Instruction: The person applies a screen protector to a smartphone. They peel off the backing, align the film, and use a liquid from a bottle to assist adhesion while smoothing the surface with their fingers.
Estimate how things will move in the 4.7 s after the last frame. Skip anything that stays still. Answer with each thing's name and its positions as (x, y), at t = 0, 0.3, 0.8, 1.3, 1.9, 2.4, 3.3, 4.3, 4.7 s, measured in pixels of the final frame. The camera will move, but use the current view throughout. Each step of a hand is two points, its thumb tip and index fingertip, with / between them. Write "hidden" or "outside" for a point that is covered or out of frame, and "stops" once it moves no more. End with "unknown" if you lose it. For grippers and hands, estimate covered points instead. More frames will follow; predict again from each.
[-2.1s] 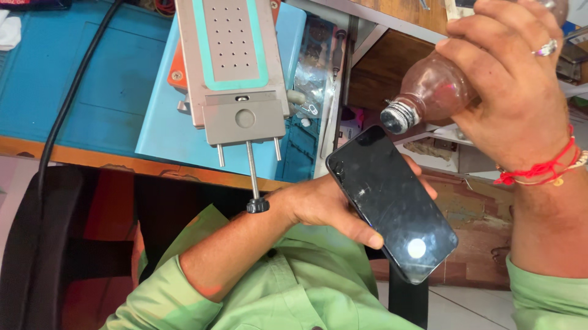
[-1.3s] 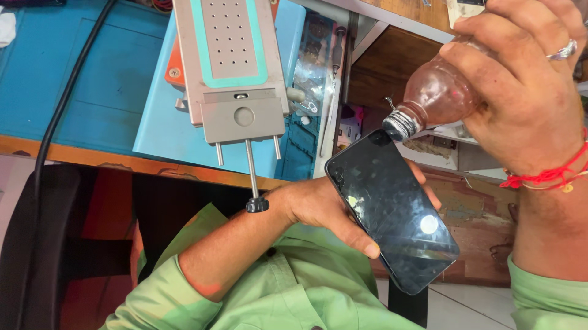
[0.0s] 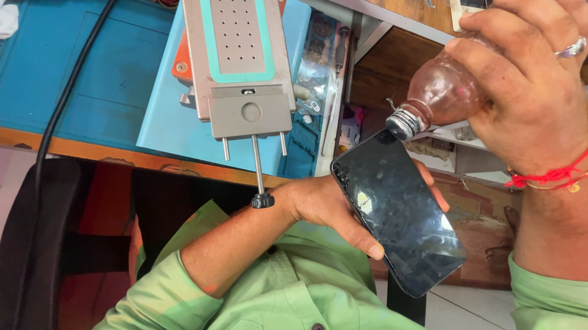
brownish clear plastic bottle: (486, 61) (485, 61) (460, 66) (440, 71) (466, 63) (451, 76) (445, 90) (431, 72) (440, 67)
left hand: (378, 256)/(414, 192) (378, 257)/(416, 192) (381, 252)/(423, 186) (381, 249)/(421, 185) (379, 248)/(418, 180) (380, 246)/(419, 180) (382, 241)/(420, 187) (380, 241)/(416, 177) (379, 242)/(416, 178)
right hand: (478, 78)/(466, 62) (477, 79)/(465, 62) (440, 88)/(428, 68) (408, 92)/(392, 77) (440, 80)/(430, 59) (420, 92)/(410, 71) (414, 122)/(397, 99) (404, 95)/(386, 75) (408, 90)/(393, 68)

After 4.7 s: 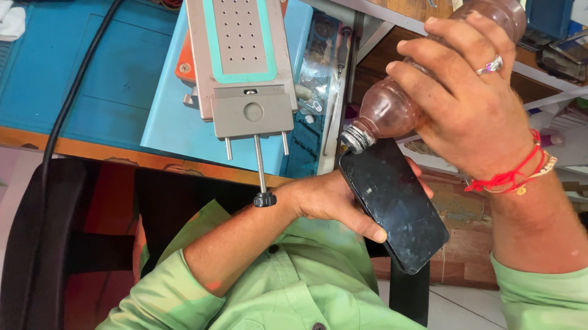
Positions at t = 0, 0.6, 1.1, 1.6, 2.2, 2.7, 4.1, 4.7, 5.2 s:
black smartphone with cracked screen: (394, 205) (377, 213) (350, 224) (334, 232) (338, 235) (342, 242) (341, 245) stops
small thin metal blade: (432, 3) (432, 3) (432, 3) (435, 4) (409, 75) (341, 175) hidden hidden hidden
left hand: (379, 242)/(415, 178) (361, 249)/(402, 182) (321, 258)/(382, 201) (297, 253)/(374, 212) (303, 257)/(375, 222) (308, 267)/(378, 234) (308, 270)/(376, 238) (307, 270)/(378, 235) (307, 275)/(376, 238)

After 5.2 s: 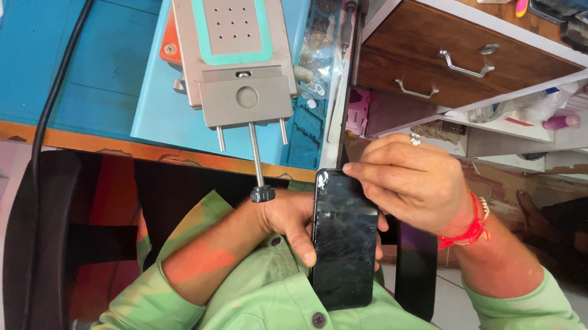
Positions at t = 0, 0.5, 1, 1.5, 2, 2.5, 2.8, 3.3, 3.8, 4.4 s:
right hand: (362, 182)/(353, 166) (379, 185)/(370, 169) (390, 186)/(385, 172) (397, 179)/(398, 167) (392, 176)/(395, 166) (390, 181)/(391, 170) (389, 182)/(387, 169) (396, 180)/(394, 169) (393, 180)/(390, 169) (389, 185)/(383, 172)

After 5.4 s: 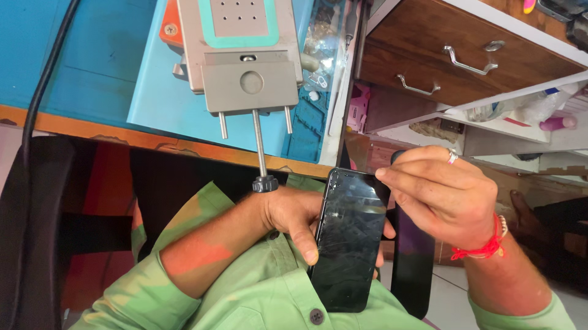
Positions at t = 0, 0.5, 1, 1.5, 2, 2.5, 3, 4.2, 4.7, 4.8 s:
black smartphone with cracked screen: (349, 239) (348, 241) (348, 242) (349, 245) (349, 244) (349, 243) (350, 244) (338, 216) (333, 217) (334, 220)
left hand: (309, 266)/(383, 235) (306, 270)/(385, 236) (307, 270)/(382, 240) (308, 274)/(384, 241) (308, 271)/(387, 240) (310, 268)/(382, 242) (308, 270)/(380, 244) (308, 228)/(375, 192) (297, 232)/(372, 195) (297, 234)/(371, 200)
right hand: (390, 183)/(385, 171) (389, 184)/(383, 171) (389, 185)/(384, 174) (376, 188)/(371, 175) (362, 183)/(355, 169) (383, 192)/(375, 174) (401, 195)/(395, 180) outside unknown

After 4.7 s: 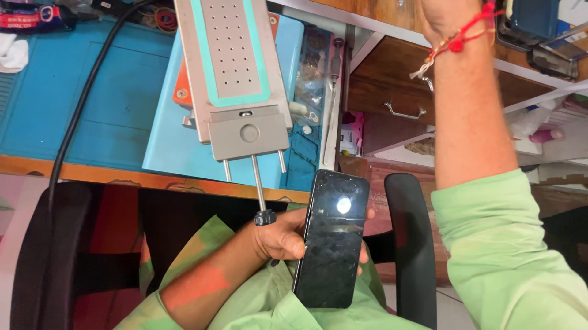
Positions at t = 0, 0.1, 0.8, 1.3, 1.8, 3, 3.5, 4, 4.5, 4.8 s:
black smartphone with cracked screen: (332, 238) (333, 241) (337, 244) (334, 247) (339, 255) (336, 247) (330, 236) (345, 214) (363, 210) (374, 205)
brownish clear plastic bottle: hidden hidden (429, 105) (419, 119) (419, 130) hidden hidden hidden hidden hidden
left hand: (299, 255)/(368, 215) (300, 256)/(367, 219) (303, 262)/(361, 237) (301, 264)/(361, 239) (302, 287)/(367, 248) (302, 270)/(370, 226) (297, 260)/(367, 203) (323, 259)/(367, 170) (348, 261)/(377, 166) (361, 245)/(375, 206)

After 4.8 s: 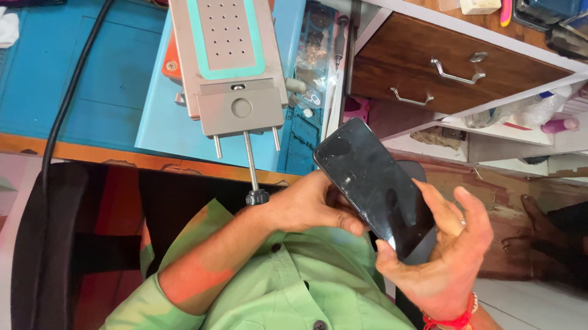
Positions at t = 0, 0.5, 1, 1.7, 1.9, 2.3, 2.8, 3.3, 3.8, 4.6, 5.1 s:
black smartphone with cracked screen: (375, 189) (385, 183) (383, 181) (382, 180) (381, 180) (378, 182) (374, 191) (364, 177) (362, 168) (357, 163) (356, 165)
left hand: (360, 229)/(376, 190) (362, 223)/(362, 218) (362, 216)/(358, 216) (391, 237)/(379, 224) (362, 238)/(359, 239) (359, 239)/(345, 226) (347, 229)/(379, 133) (350, 219)/(369, 129) (355, 211)/(362, 124) (354, 208)/(353, 127) (354, 211)/(351, 130)
right hand: (379, 240)/(460, 191) (385, 236)/(479, 191) (381, 234)/(471, 193) (383, 236)/(472, 197) (380, 236)/(472, 197) (378, 239)/(470, 199) (378, 249)/(468, 206) (454, 227)/(482, 186) (457, 221)/(455, 206) (454, 210)/(450, 196) (447, 204)/(443, 193)

